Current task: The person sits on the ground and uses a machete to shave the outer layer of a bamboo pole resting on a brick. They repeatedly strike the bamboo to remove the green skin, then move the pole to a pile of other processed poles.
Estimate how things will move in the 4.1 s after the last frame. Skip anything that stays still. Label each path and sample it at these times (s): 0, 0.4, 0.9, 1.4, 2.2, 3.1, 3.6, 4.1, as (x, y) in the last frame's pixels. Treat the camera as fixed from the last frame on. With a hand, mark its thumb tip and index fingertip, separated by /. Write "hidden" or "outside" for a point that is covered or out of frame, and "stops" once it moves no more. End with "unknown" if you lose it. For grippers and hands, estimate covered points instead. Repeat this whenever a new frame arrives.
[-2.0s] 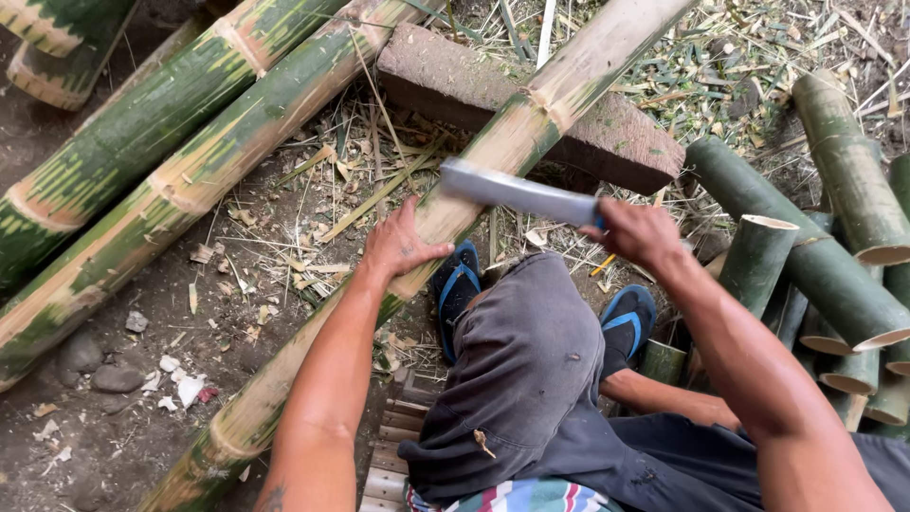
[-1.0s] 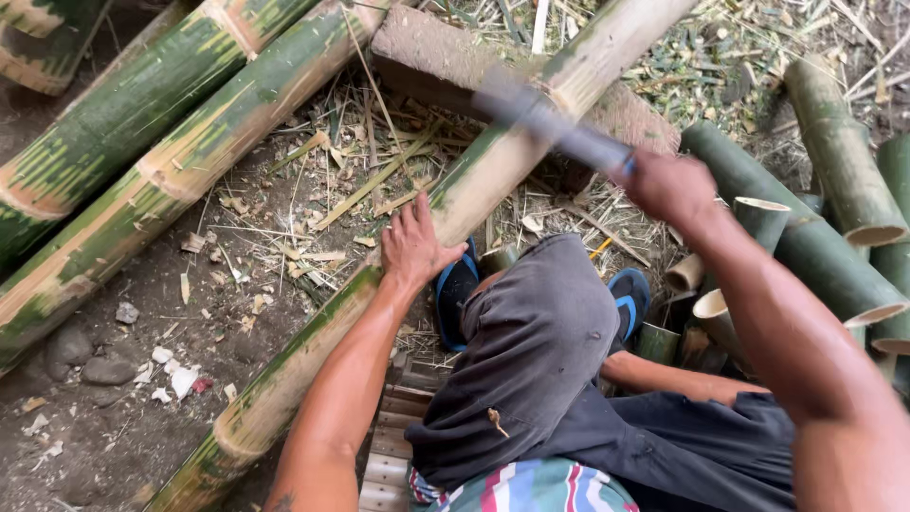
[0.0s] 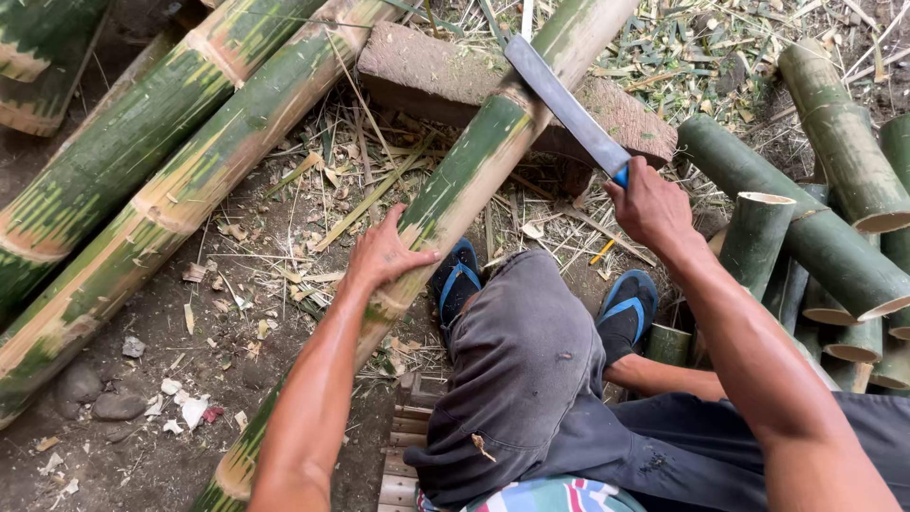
machete with blue handle: (574, 118) (537, 139) (537, 129) (526, 143) (559, 129) (516, 194) (564, 120) (609, 94)
left hand: (434, 261)/(398, 209) (445, 256)/(403, 199) (440, 254)/(401, 196) (438, 252)/(400, 198) (436, 251)/(398, 198) (449, 262)/(402, 207) stops
right hand: (604, 182)/(633, 174) (581, 182)/(611, 180) (564, 182)/(597, 182) (583, 187)/(610, 185) (605, 173)/(636, 167) (580, 217)/(599, 205) (597, 165)/(633, 165) (618, 158)/(643, 173)

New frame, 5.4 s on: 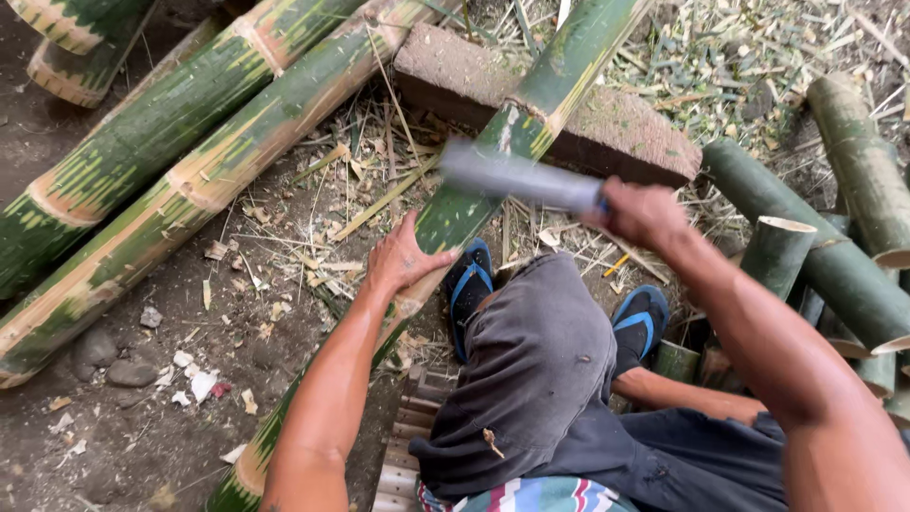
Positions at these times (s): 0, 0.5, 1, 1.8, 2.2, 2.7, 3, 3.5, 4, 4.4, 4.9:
machete with blue handle: (536, 183) (583, 116) (546, 171) (567, 149) (521, 212) (607, 101) (572, 136) (550, 135) (493, 138) (498, 143) (499, 161)
long, partly shaved green bamboo pole: (448, 222) (443, 222) (444, 224) (454, 224) (453, 231) (458, 229) (459, 226) (463, 223) (461, 246) (450, 238) (445, 225)
left hand: (455, 263)/(413, 208) (448, 265)/(413, 210) (449, 259)/(412, 210) (464, 266)/(418, 210) (466, 267)/(416, 213) (470, 269)/(421, 217) (471, 270)/(421, 217) (464, 260)/(422, 226) (428, 228)/(445, 244) (417, 214)/(431, 231) (449, 267)/(412, 206)
right hand: (599, 210)/(618, 197) (593, 177)/(621, 186) (587, 211)/(618, 205) (612, 193)/(637, 189) (578, 229)/(611, 215) (618, 152)/(647, 169) (597, 188)/(638, 202) (590, 172)/(630, 162) (524, 209)/(548, 128) (527, 207)/(563, 139) (538, 210)/(569, 203)

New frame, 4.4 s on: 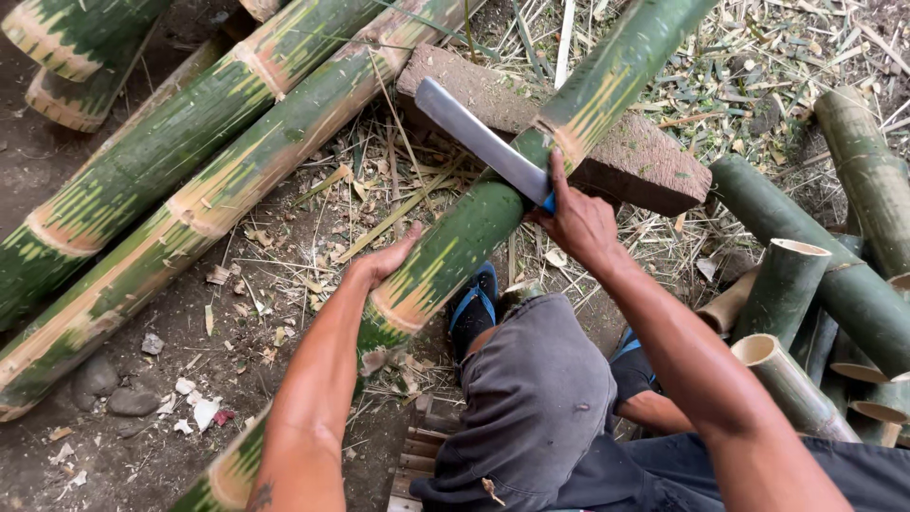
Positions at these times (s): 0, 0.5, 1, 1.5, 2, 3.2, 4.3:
machete with blue handle: (495, 152) (497, 171) (555, 175) (637, 109) (523, 224) (578, 152) (622, 70)
left hand: (416, 225)/(431, 240) (449, 279)/(410, 217) (454, 281)/(413, 222) (453, 280)/(412, 220) (444, 277)/(405, 218) (456, 283)/(411, 225) (446, 197)/(456, 235)
right hand: (526, 217)/(562, 147) (538, 220)/(570, 212) (587, 227)/(623, 223) (643, 171)/(671, 184) (586, 247)/(617, 236) (608, 205)/(644, 210) (620, 151)/(648, 142)

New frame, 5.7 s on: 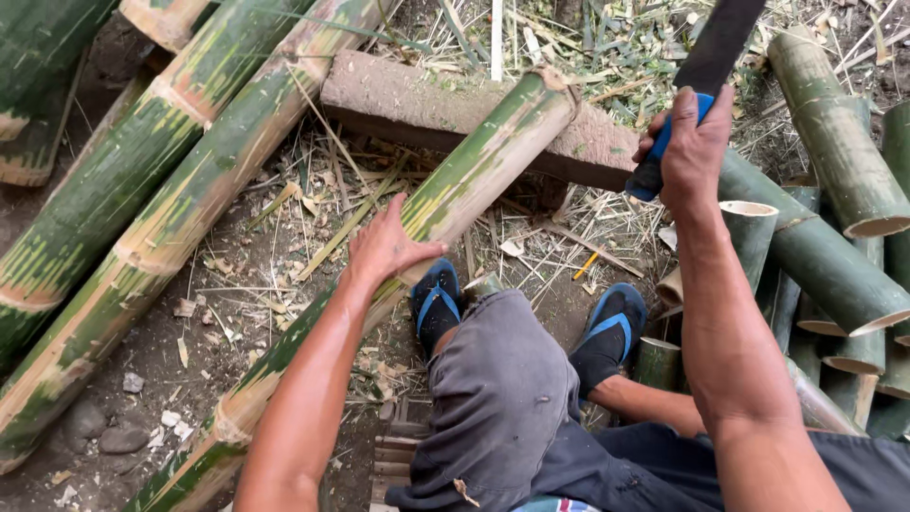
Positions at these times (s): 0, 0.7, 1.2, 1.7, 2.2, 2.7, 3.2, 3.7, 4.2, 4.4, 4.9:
machete with blue handle: (715, 50) (491, 139) (460, 200) (470, 171) (533, 82) (647, 46) (541, 80) (501, 88) (580, 63) (425, 209) (457, 221)
left hand: (443, 256)/(398, 195) (447, 251)/(404, 196) (443, 246)/(401, 199) (443, 246)/(401, 196) (446, 248)/(404, 197) (452, 249)/(407, 196) (452, 245)/(407, 194) (452, 242)/(410, 192) (455, 242)/(411, 194) (450, 239)/(409, 194) (447, 235)/(411, 188)
right hand: (677, 89)/(682, 91) (546, 170)/(545, 164) (568, 174)/(557, 162) (556, 159)/(565, 149) (591, 134)/(600, 129) (675, 90)/(685, 88) (598, 108)/(608, 105) (581, 133)/(591, 124) (634, 107)/(646, 109) (534, 180)/(545, 179) (558, 175)/(555, 169)

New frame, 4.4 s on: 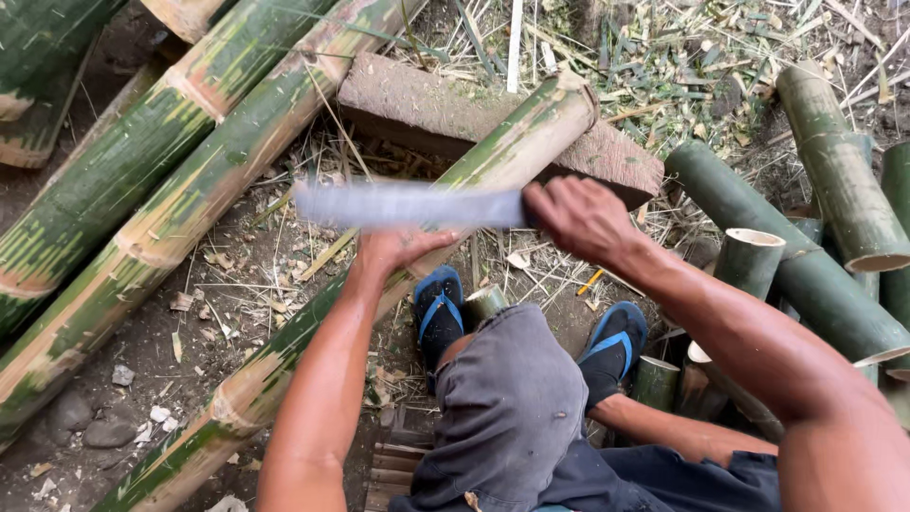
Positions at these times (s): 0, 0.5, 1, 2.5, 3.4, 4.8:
machete with blue handle: (434, 206) (465, 220) (562, 77) (607, 161) (598, 155) (624, 142)
long, partly shaved green bamboo pole: (402, 252) (401, 249) (401, 246) (427, 273) (432, 277) (440, 279)
left hand: (457, 238)/(416, 190) (455, 234)/(419, 184) (457, 236)/(420, 191) (469, 256)/(443, 193) (471, 266)/(446, 203) (486, 275)/(448, 200)
right hand: (545, 184)/(556, 183) (569, 180)/(566, 174) (621, 125)/(627, 126) (628, 226)/(659, 223) (640, 204)/(664, 201) (636, 196)/(674, 206)

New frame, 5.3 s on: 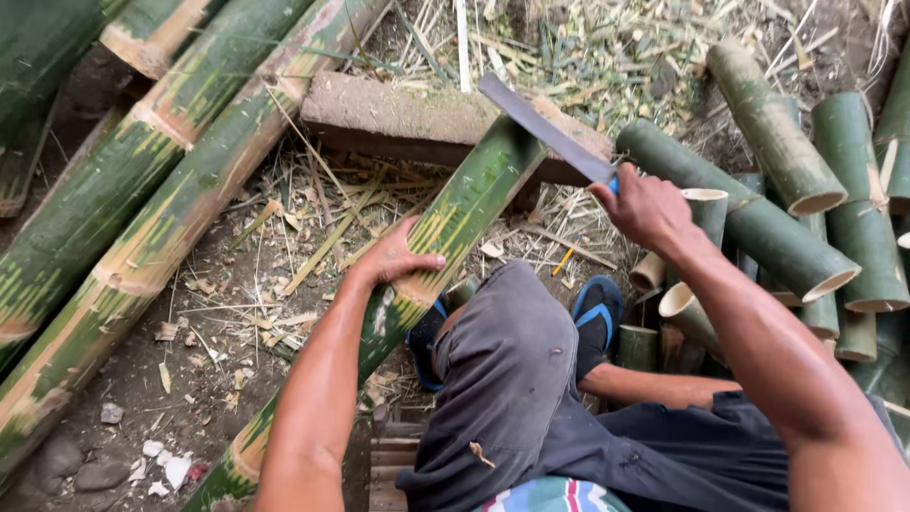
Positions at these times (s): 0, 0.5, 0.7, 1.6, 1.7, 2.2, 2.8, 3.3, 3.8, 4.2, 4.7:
machete with blue handle: (557, 141) (465, 205) (522, 117) (483, 179) (493, 180) (580, 76) (567, 78) (515, 124) (486, 162) (485, 187) (528, 150)
long, partly shaved green bamboo pole: (412, 279) (394, 280) (394, 278) (391, 278) (393, 278) (394, 279) (393, 280) (400, 277) (402, 277) stops
left hand: (447, 271)/(421, 216) (439, 265)/(387, 211) (436, 266)/(388, 210) (433, 268)/(385, 210) (433, 267)/(384, 210) (435, 267)/(388, 211) (435, 264)/(387, 205) (443, 268)/(393, 211) (447, 270)/(395, 210) (449, 268)/(397, 211) (434, 259)/(410, 213)
right hand: (602, 179)/(633, 181) (526, 223)/(554, 211) (543, 187)/(569, 182) (540, 202)/(565, 194) (549, 205)/(575, 200) (584, 142)/(603, 158) (585, 136)/(601, 144) (550, 172)/(578, 170) (541, 187)/(571, 181) (560, 180)/(584, 172) (562, 200)/(593, 195)

